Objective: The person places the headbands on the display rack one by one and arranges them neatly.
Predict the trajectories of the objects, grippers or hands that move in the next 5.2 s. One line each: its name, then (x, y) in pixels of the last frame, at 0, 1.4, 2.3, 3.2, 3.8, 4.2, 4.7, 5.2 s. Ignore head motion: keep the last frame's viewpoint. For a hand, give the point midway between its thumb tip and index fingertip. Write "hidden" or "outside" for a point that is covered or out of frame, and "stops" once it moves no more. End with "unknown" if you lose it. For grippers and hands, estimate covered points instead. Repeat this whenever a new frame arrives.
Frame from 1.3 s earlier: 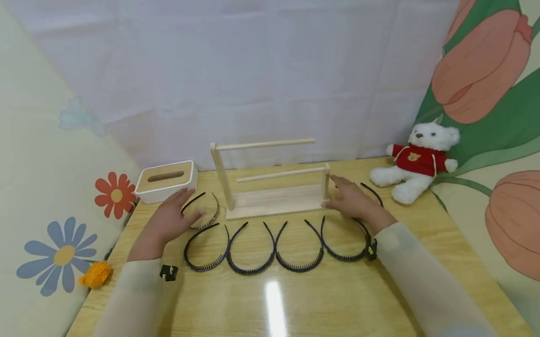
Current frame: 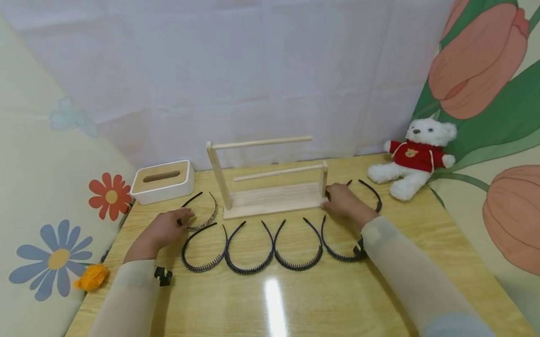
silver rhinestone toothed headband: (198, 212) (183, 196) (171, 169) (205, 119) (218, 124) (226, 137) (234, 151) (237, 156)
left hand: (175, 218) (159, 196) (140, 168) (172, 119) (191, 123) (200, 132) (209, 146) (214, 152)

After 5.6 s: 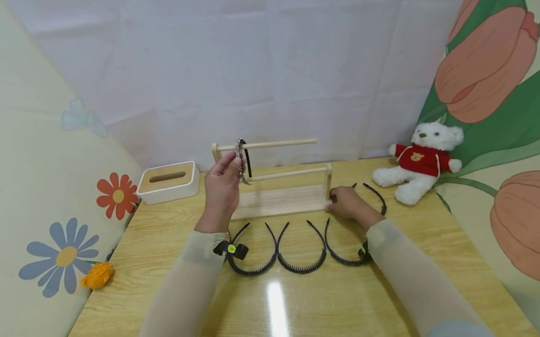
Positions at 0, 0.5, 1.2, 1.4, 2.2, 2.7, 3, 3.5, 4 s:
blue rhinestone toothed headband: (207, 254) (207, 254) (207, 254) (207, 254) (207, 254) (207, 254) (198, 243) (184, 224) (181, 218)
left hand: (222, 155) (223, 156) (223, 157) (224, 156) (203, 232) (183, 267) (175, 259) (175, 222) (170, 208)

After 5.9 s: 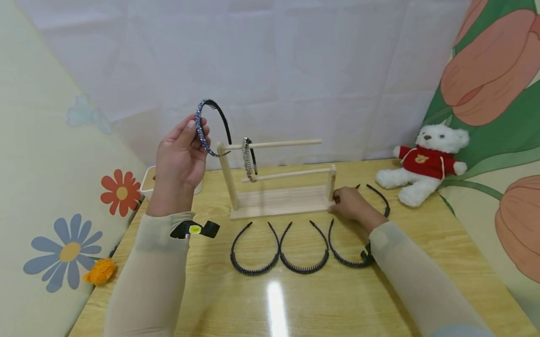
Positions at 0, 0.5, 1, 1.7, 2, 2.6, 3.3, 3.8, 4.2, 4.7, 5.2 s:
blue rhinestone toothed headband: (213, 127) (225, 144) (231, 156) (232, 160) stops
left hand: (182, 118) (199, 134) (208, 147) (208, 149) (209, 151) (213, 154) (215, 155) (215, 155) (211, 158) (207, 186) (219, 208)

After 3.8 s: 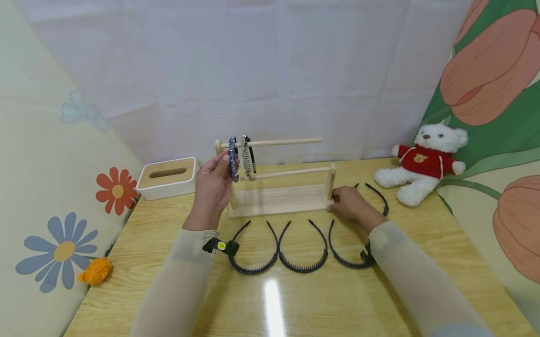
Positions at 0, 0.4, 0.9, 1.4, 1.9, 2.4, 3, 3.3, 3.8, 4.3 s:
left hand: (213, 153) (209, 157) (205, 184) (217, 207) stops
right hand: (310, 203) (310, 203) (310, 203) (310, 203) (310, 203) (310, 204) (294, 216) (260, 242) (242, 269) (247, 264)

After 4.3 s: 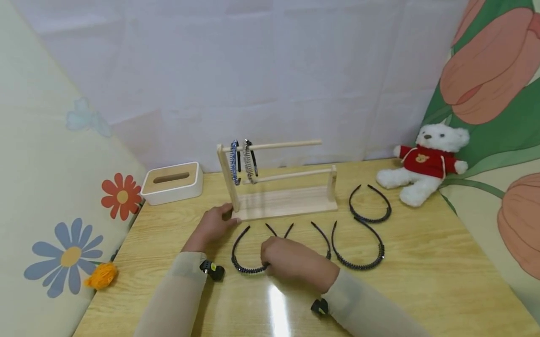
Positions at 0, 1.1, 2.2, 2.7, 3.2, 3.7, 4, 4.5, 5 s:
dark toothed headband: (256, 250) (326, 186) (330, 153) (309, 160) (276, 161) (269, 159) stops
right hand: (250, 267) (318, 178) (317, 149) (291, 155) (258, 156) (250, 155) (250, 155) (251, 154) (268, 174)

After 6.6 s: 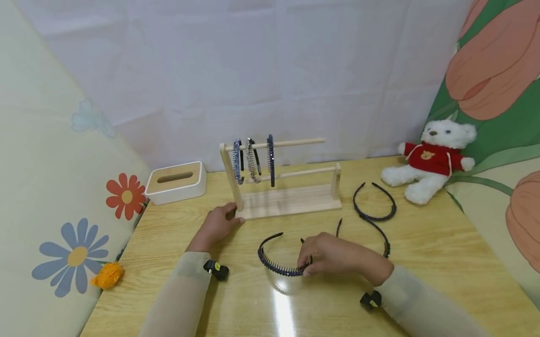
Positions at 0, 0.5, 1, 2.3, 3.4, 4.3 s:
dark toothed headband: (285, 256) (305, 227) (327, 195) (326, 157) (290, 157) (285, 158)
right hand: (284, 269) (290, 225) (322, 190) (313, 156) (276, 156) (268, 157)

